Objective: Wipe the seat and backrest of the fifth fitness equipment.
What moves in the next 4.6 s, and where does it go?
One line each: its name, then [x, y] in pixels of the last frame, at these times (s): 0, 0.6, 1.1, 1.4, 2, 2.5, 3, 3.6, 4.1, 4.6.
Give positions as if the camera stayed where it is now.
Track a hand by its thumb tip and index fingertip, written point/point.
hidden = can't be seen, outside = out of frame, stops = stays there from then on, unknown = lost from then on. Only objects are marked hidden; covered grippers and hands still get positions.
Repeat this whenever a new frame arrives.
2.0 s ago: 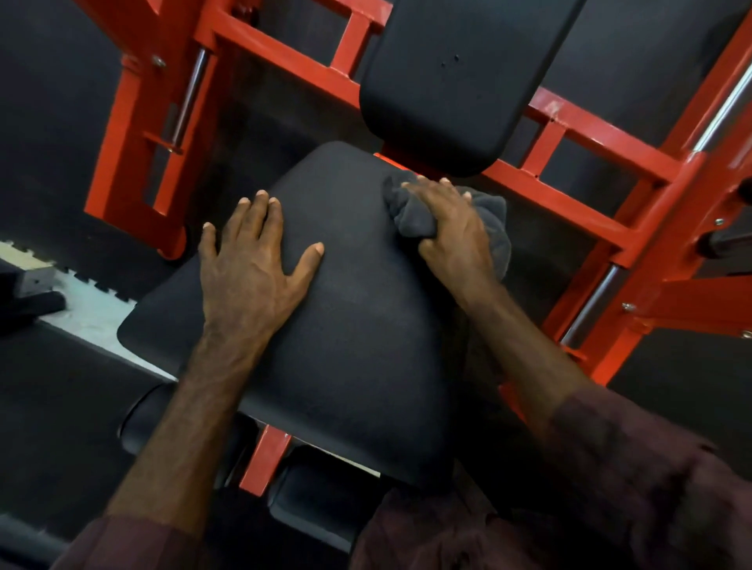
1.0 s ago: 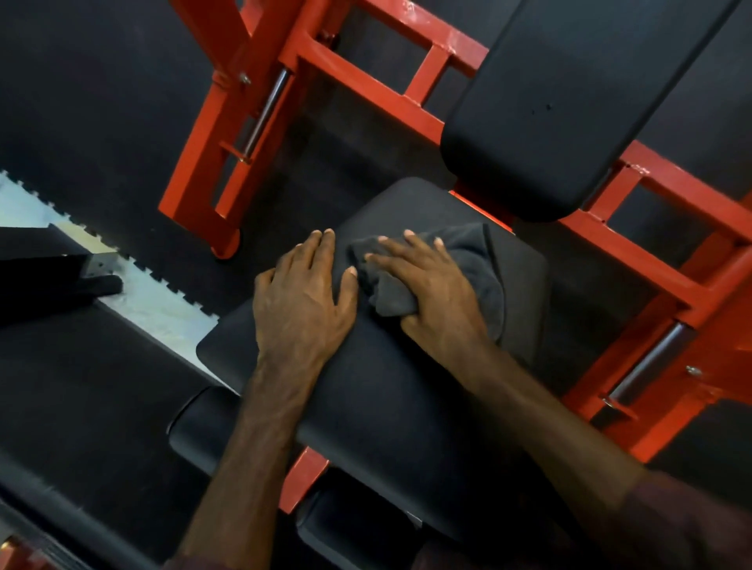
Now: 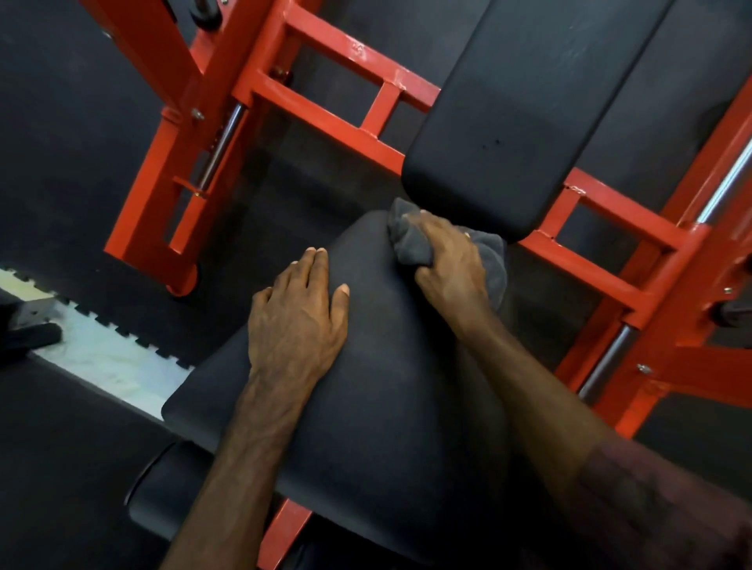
grey cleaning cloth: [451, 251] [442, 278] [467, 269] [452, 271] [396, 220] [342, 228] [272, 293] [202, 351] [166, 433] [177, 432]
left hand: [339, 287]/[313, 250] [346, 285]/[319, 247] [346, 283]/[317, 246] [346, 282]/[318, 247] [309, 301]/[279, 276] [255, 354]/[227, 334] [197, 397]/[165, 381] [198, 443]/[163, 432] [213, 470]/[198, 446] [264, 519]/[263, 475]
right hand: [424, 263]/[410, 221] [423, 312]/[392, 259] [471, 296]/[441, 248] [448, 298]/[415, 249] [390, 221]/[365, 216] [319, 252]/[309, 249] [251, 318]/[250, 310] [185, 371]/[178, 365] [174, 443]/[163, 445] [217, 440]/[202, 441]

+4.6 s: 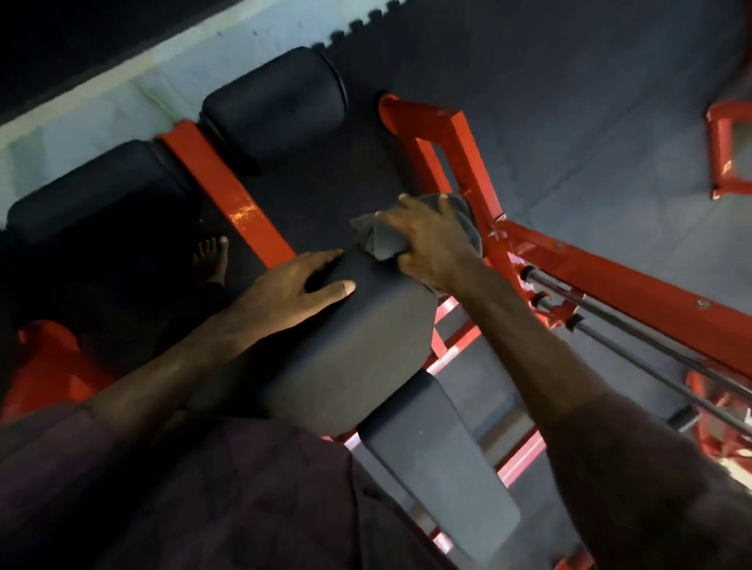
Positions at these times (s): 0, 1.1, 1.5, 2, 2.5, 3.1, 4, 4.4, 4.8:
grey cleaning cloth: [417, 232] [373, 276] [350, 284] [313, 324] [232, 382] [183, 395] [360, 278] [434, 228] [452, 282]
left hand: [353, 285]/[342, 255] [255, 369]/[246, 324] [224, 402]/[215, 354] [212, 407]/[198, 373] [207, 427]/[179, 392] [217, 440]/[201, 410] [219, 372]/[225, 351] [265, 359]/[270, 334] [359, 313]/[365, 269]
right hand: [405, 263]/[386, 221] [340, 306]/[332, 258] [321, 317]/[312, 276] [279, 362]/[271, 317] [212, 415]/[201, 380] [167, 419]/[170, 395] unknown

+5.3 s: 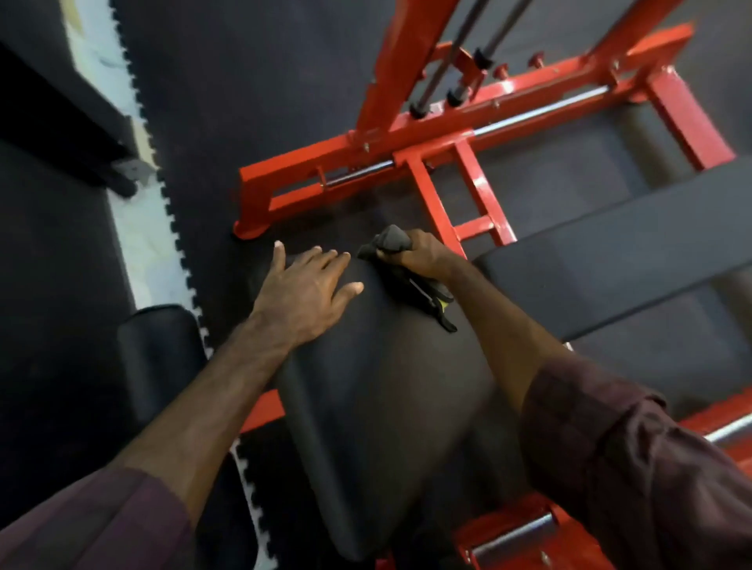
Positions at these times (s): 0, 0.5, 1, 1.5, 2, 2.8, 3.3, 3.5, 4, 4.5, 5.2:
grey cleaning cloth: [405, 268] [468, 278] [507, 363] [486, 435] outside [173, 566] outside [185, 550] [190, 553] [197, 525] [180, 537]
left hand: [362, 281]/[348, 251] [437, 288]/[429, 261] [469, 348]/[473, 322] [455, 415]/[468, 391] [406, 473]/[418, 444] [83, 549]/[90, 514] [141, 534]/[144, 497] [157, 520]/[146, 485] [159, 525]/[170, 485] [163, 520]/[155, 489] [161, 514]/[194, 497]
right hand: [384, 258]/[384, 250] [455, 265]/[455, 264] [508, 351]/[505, 351] [499, 427]/[500, 425] outside/[410, 558] outside/[164, 543] outside/[163, 563] outside/[166, 515] outside/[168, 511] [187, 549]/[174, 498] [155, 567]/[166, 514]

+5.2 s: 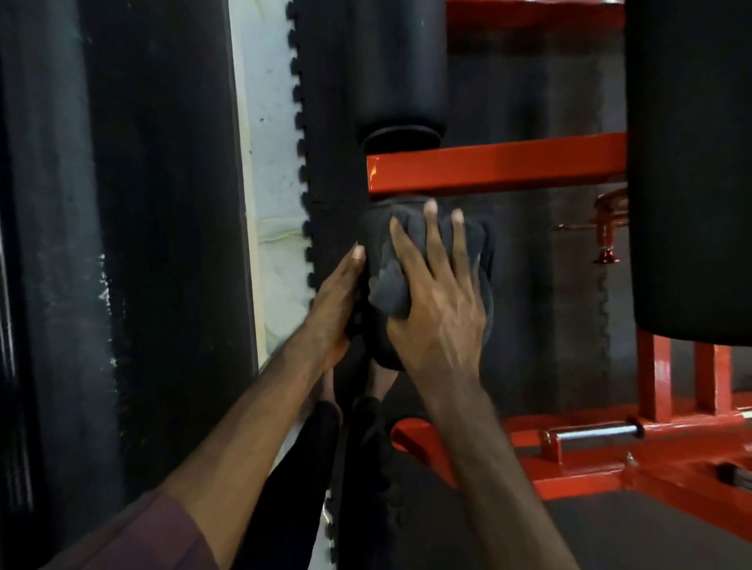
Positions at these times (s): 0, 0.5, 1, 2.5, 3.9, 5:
grey cleaning cloth: [430, 268] [442, 262] [430, 246] [429, 264] [433, 289] [437, 262]
left hand: [371, 249]/[381, 257] [379, 260]/[359, 230] [365, 266]/[382, 256] [365, 266]/[394, 272] [384, 273]/[369, 266] [375, 267]/[364, 257]
right hand: [393, 293]/[406, 238] [417, 288]/[425, 225] [404, 278]/[409, 220] [399, 288]/[397, 226] [410, 319]/[409, 254] [410, 280]/[410, 217]

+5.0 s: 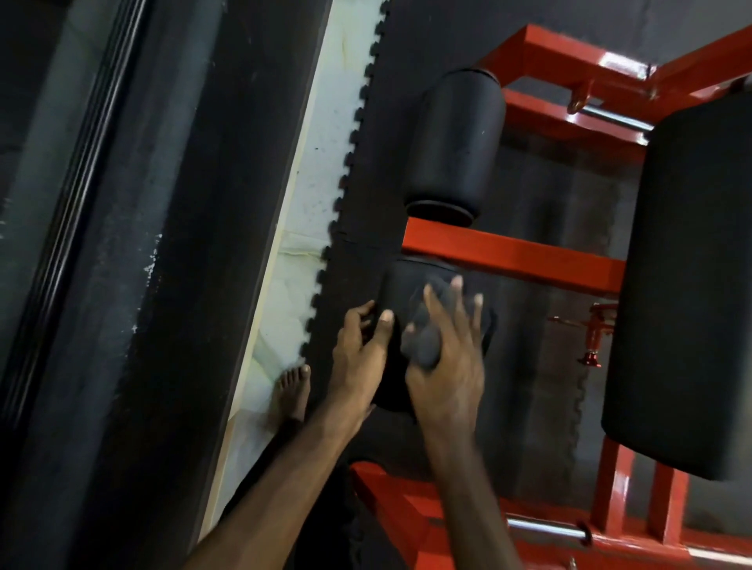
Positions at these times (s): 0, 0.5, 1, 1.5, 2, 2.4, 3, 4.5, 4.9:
grey cleaning cloth: [445, 326] [440, 322] [443, 339] [434, 356] [432, 383] [455, 306] [440, 344] [514, 123] [519, 119]
left hand: [391, 314]/[382, 301] [380, 307]/[403, 315] [390, 317]/[383, 304] [378, 304]/[398, 323] [376, 312]/[402, 327] [385, 319]/[378, 306] [367, 309]/[372, 307] [430, 120]/[417, 126] [433, 118]/[419, 125]
right hand: [419, 334]/[433, 281] [406, 343]/[417, 287] [421, 352]/[435, 293] [403, 378]/[412, 321] [396, 400]/[408, 342] [420, 339]/[432, 280] [403, 381]/[401, 315] [505, 89]/[505, 107] [506, 88]/[506, 107]

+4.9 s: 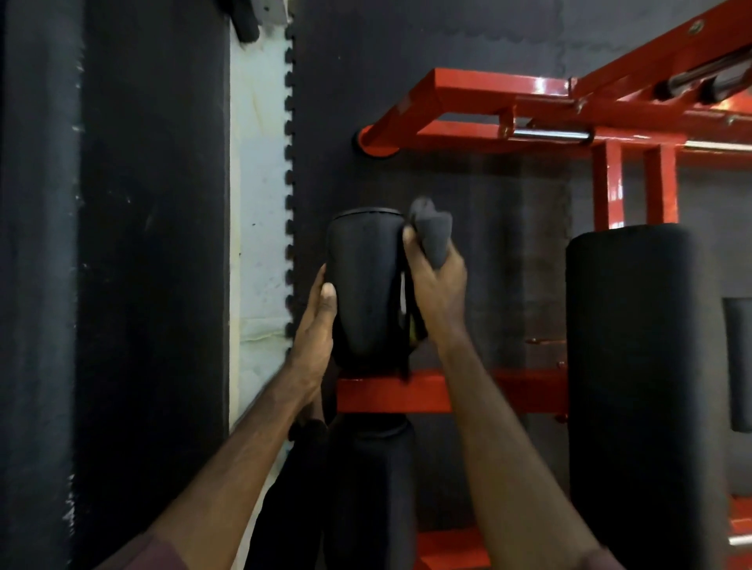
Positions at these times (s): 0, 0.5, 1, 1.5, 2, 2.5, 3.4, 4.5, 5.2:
grey cleaning cloth: [428, 253] [394, 241] [396, 236] [389, 227] [388, 233] [388, 233] [391, 264] [388, 248] [391, 321]
left hand: [333, 281]/[328, 264] [341, 281]/[320, 260] [345, 281]/[324, 258] [351, 284]/[330, 273] [329, 266]/[330, 264] [348, 270]/[337, 270] [359, 274]/[323, 258] [344, 279]/[333, 270] [375, 277]/[348, 263]
right hand: [404, 231]/[412, 235] [371, 254]/[400, 207] [372, 246]/[414, 195] [368, 252]/[389, 199] [373, 252]/[390, 197] [372, 263]/[390, 205] [371, 290]/[392, 232] [366, 275]/[386, 217] [370, 349]/[391, 284]

